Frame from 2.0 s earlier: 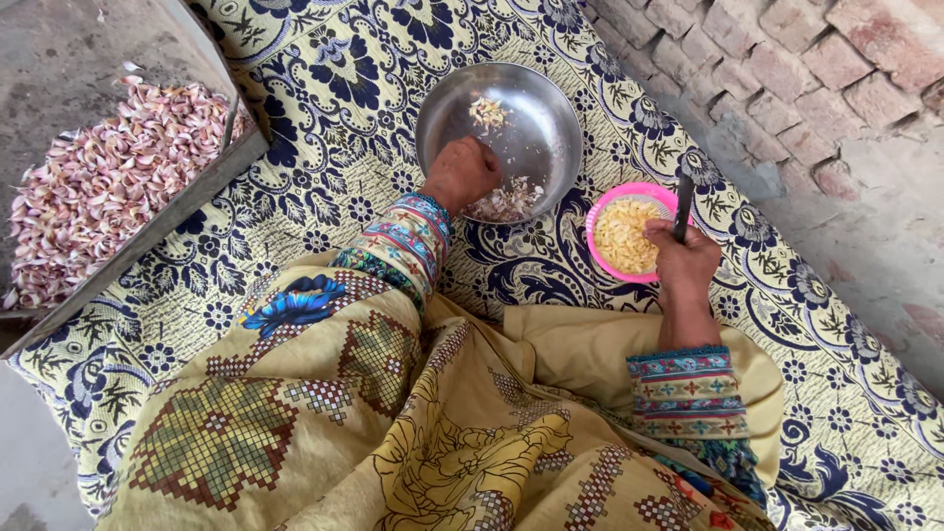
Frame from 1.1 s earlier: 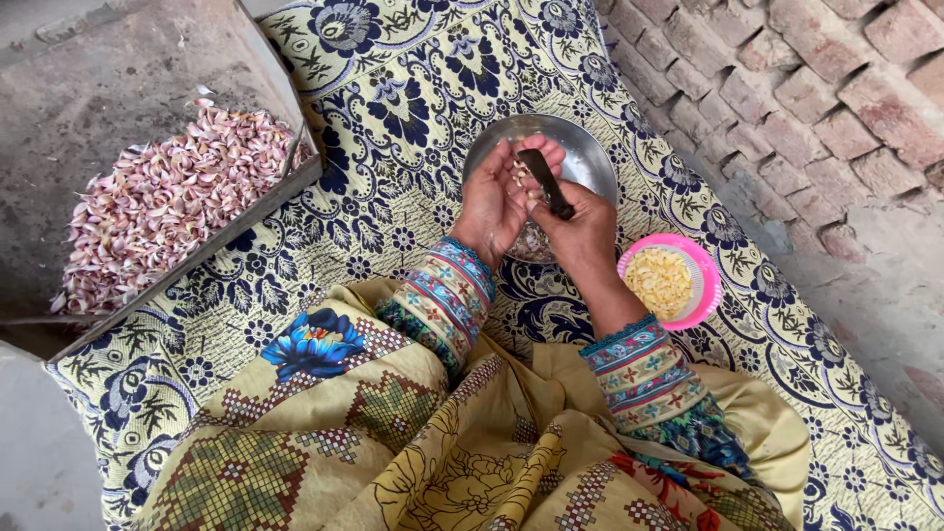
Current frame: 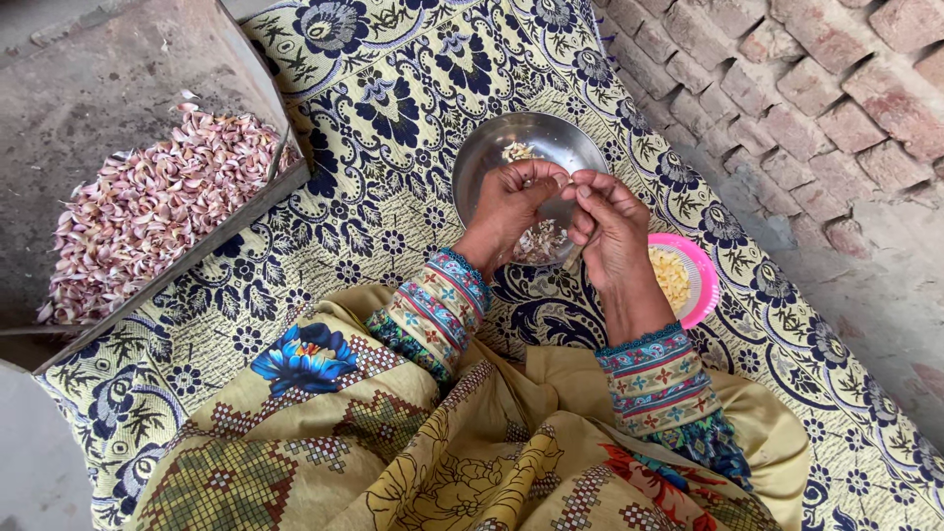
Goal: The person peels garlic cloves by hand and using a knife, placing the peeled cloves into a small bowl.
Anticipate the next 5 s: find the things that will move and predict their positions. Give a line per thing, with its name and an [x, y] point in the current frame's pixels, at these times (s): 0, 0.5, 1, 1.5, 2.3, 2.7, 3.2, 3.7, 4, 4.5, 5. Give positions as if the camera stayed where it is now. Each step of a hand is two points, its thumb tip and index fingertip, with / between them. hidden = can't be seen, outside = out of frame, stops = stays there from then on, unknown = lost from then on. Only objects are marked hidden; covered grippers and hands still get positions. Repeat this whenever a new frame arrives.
dark-bladed knife: [605, 199] [590, 185] [581, 183] [594, 189] [670, 258] [659, 230] [556, 193] [607, 166] [622, 173] [588, 177] [580, 176]
handful of garlic cloves: hidden hidden hidden hidden [523, 176] [537, 177] [544, 203] [537, 208] hidden hidden hidden
garlic clove: [568, 183] [571, 189] [569, 191] [550, 169] hidden hidden hidden hidden hidden hidden hidden
left hand: [559, 181]/[567, 179] [567, 186]/[574, 185] [568, 184]/[575, 186] [551, 173]/[552, 176] [509, 148]/[536, 148] [496, 139]/[554, 139] [501, 147]/[570, 160] [541, 177]/[563, 174] [567, 190]/[575, 186] stops
right hand: [584, 189]/[582, 181] [577, 192]/[571, 204] [578, 195]/[569, 215] [574, 202]/[580, 196] [650, 263]/[655, 258] [631, 236]/[640, 228] [553, 206]/[546, 182] [569, 189]/[572, 175] [579, 187]/[585, 177] [581, 192]/[583, 195] [579, 193]/[577, 212]

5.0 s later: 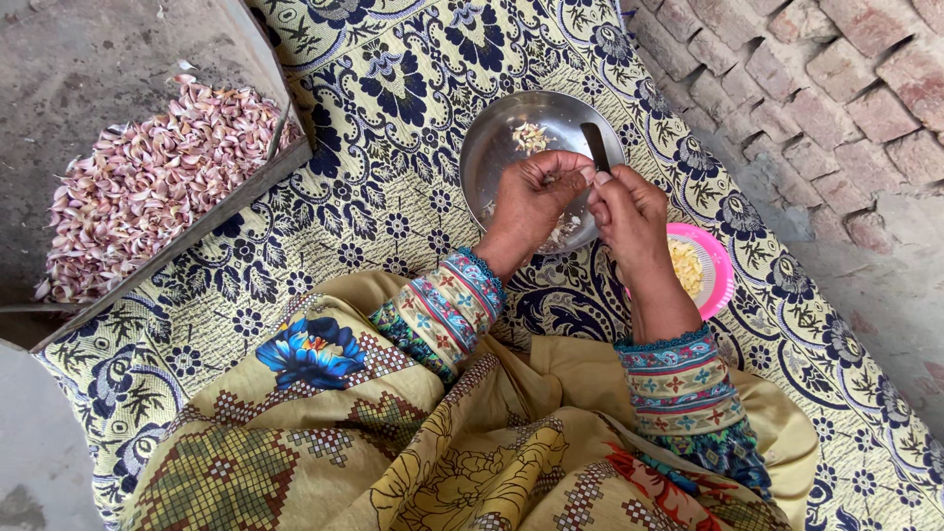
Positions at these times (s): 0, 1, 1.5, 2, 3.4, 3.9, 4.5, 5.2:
dark-bladed knife: [600, 159] [627, 174] [627, 171] [698, 248] [631, 155] [607, 161] [602, 174] [613, 167]
left hand: [587, 175]/[593, 168] [580, 174]/[587, 175] [574, 169]/[576, 186] [502, 122]/[575, 127] [579, 182]/[590, 169] [570, 172]/[583, 166] [578, 183]/[588, 178] [587, 187]/[597, 174]
right hand: [598, 177]/[595, 198] [601, 179]/[602, 177] [590, 181]/[594, 168] [667, 251]/[674, 244] [599, 172]/[599, 165] [613, 181]/[607, 176] [587, 189]/[598, 196] [606, 179]/[601, 194]

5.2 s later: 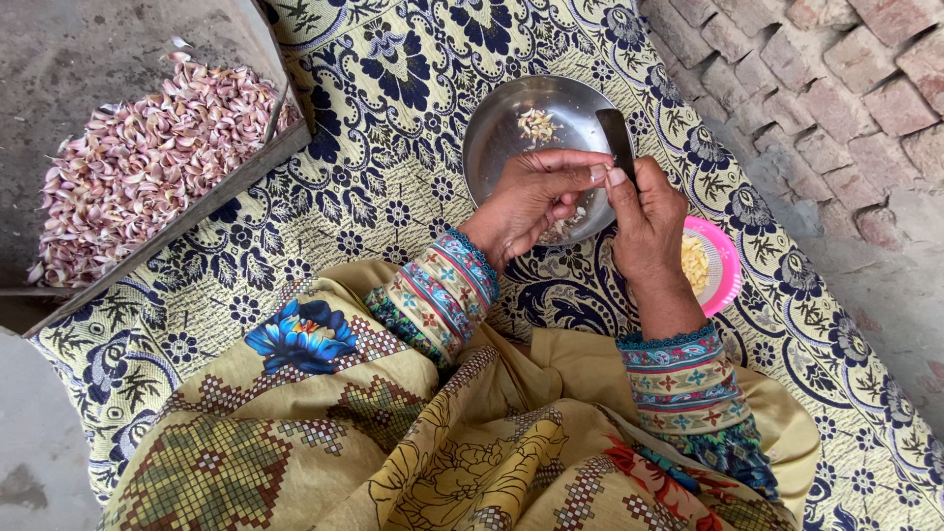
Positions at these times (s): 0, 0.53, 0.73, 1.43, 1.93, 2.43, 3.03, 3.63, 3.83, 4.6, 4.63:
dark-bladed knife: [622, 156] [617, 156] [609, 162] [621, 151] [634, 162] [628, 174] [618, 173] [667, 212] [715, 249] [625, 154] [621, 149]
garlic clove: [608, 171] [603, 171] [600, 174] [595, 172] [600, 178] [596, 181] [584, 185] hidden hidden hidden hidden
left hand: [594, 176]/[606, 163] [594, 178]/[606, 162] [589, 176]/[598, 165] [586, 174]/[585, 161] [594, 182]/[591, 177] [593, 185]/[585, 185] [580, 180]/[579, 182] [535, 176]/[531, 177] [539, 182]/[537, 179] [501, 121]/[559, 141] [499, 119]/[561, 138]
right hand: [615, 169]/[609, 184] [613, 175]/[605, 190] [607, 183]/[606, 197] [601, 176]/[603, 165] [611, 177]/[610, 170] [609, 186]/[605, 173] [595, 187]/[593, 176] [645, 226]/[646, 208] [694, 249]/[696, 233] [597, 182]/[606, 168] [592, 177]/[601, 162]

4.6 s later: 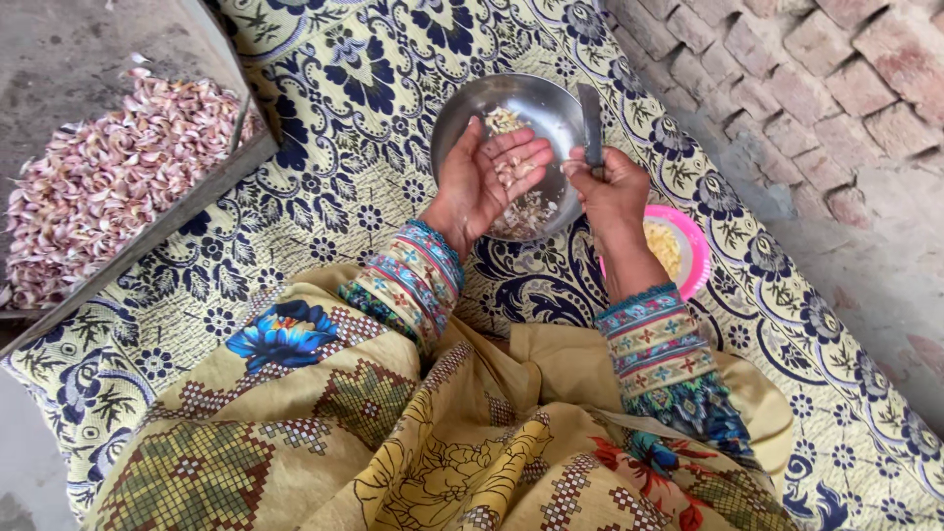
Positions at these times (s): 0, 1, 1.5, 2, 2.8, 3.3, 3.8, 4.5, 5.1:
dark-bladed knife: [593, 142] [578, 124] [584, 111] [599, 118] [571, 129] [592, 131] [584, 139] [587, 136] [587, 154]
handful of garlic cloves: [515, 171] [512, 136] [506, 158] hidden hidden hidden hidden hidden hidden
garlic clove: hidden hidden [543, 132] [541, 134] [554, 139] [545, 136] [549, 148] [550, 158] [550, 159]
left hand: [472, 118]/[533, 133] [466, 96]/[524, 79] [507, 121]/[529, 107] [534, 138]/[538, 134] [545, 147]/[550, 141] [540, 140]/[544, 141] [540, 151]/[543, 152] [544, 159]/[548, 165] [543, 160]/[545, 163]
right hand: [567, 170]/[575, 155] [542, 137]/[549, 112] [550, 137]/[555, 130] [563, 140]/[574, 125] [561, 139]/[557, 156] [573, 157]/[575, 150] [559, 153]/[562, 142] [561, 152]/[559, 153] [556, 166]/[560, 155]

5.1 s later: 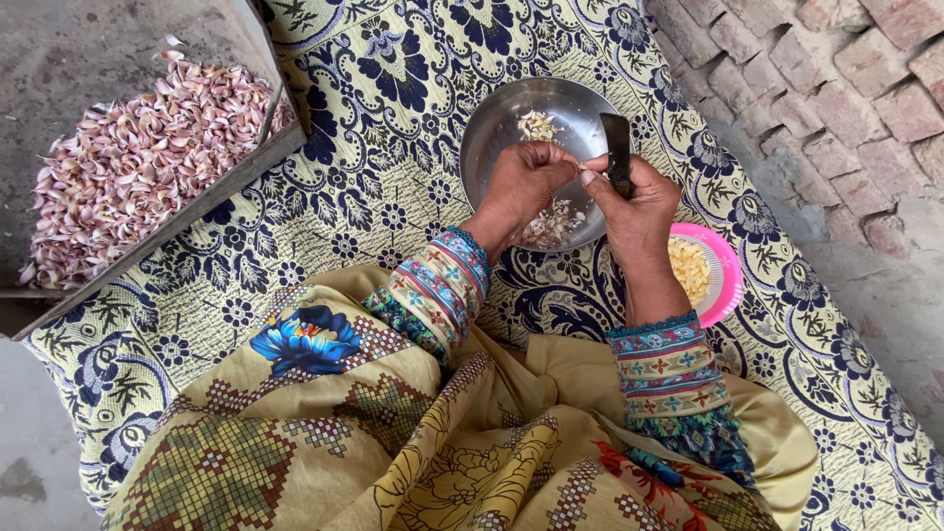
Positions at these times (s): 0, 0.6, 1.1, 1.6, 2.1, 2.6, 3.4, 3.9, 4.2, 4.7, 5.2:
dark-bladed knife: [619, 167] [600, 171] [615, 170] [625, 169] [610, 172] [621, 176] [619, 179] [618, 187] stops
garlic clove: [580, 168] [579, 171] [588, 182] [581, 177] [577, 187] stops
left hand: [572, 168]/[574, 172] [573, 168]/[575, 174] [582, 185]/[582, 191] [572, 177]/[572, 187] [570, 180]/[570, 193] [573, 180]/[573, 193] [571, 179]/[570, 191] [571, 187]/[573, 196] [578, 186]/[577, 196] [574, 195]/[567, 201] [575, 190]/[569, 196]
right hand: [586, 176]/[591, 165] [587, 178]/[591, 173] [600, 181]/[597, 177] [591, 185]/[594, 167] [586, 190]/[587, 181] [593, 189]/[593, 178] [589, 192]/[592, 176] [587, 194]/[590, 183] stops

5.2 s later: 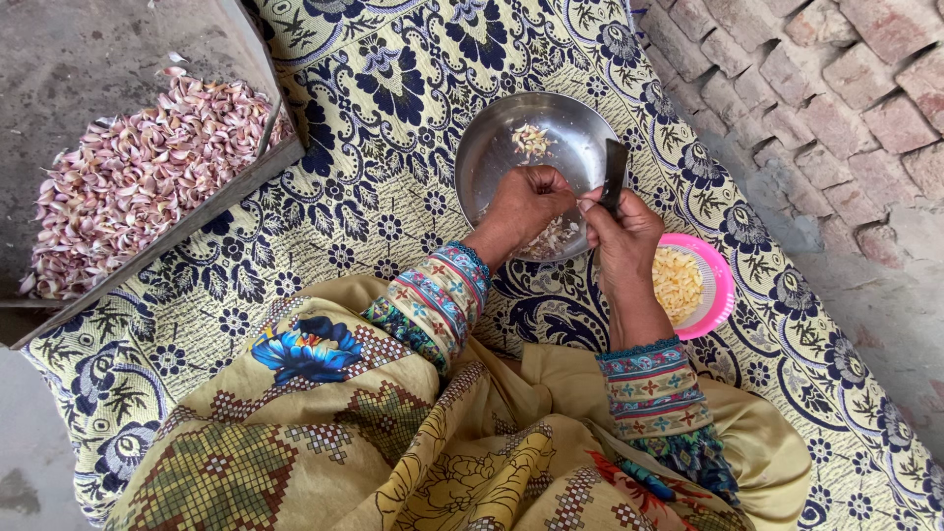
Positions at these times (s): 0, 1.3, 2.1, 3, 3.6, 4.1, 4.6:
dark-bladed knife: [611, 195] [627, 197] [621, 197] [705, 277] [594, 188] [593, 169] [614, 155]
left hand: [572, 199]/[567, 205] [574, 197]/[570, 193] [579, 207]/[579, 204] [540, 195]/[541, 194] [489, 125]/[561, 132] [491, 116]/[570, 122] [565, 165]/[573, 153]
right hand: [584, 203]/[587, 195] [593, 203]/[612, 197] [593, 209]/[597, 196] [674, 278]/[681, 272] [562, 206]/[567, 189] [560, 179]/[565, 160] [583, 165]/[582, 163]

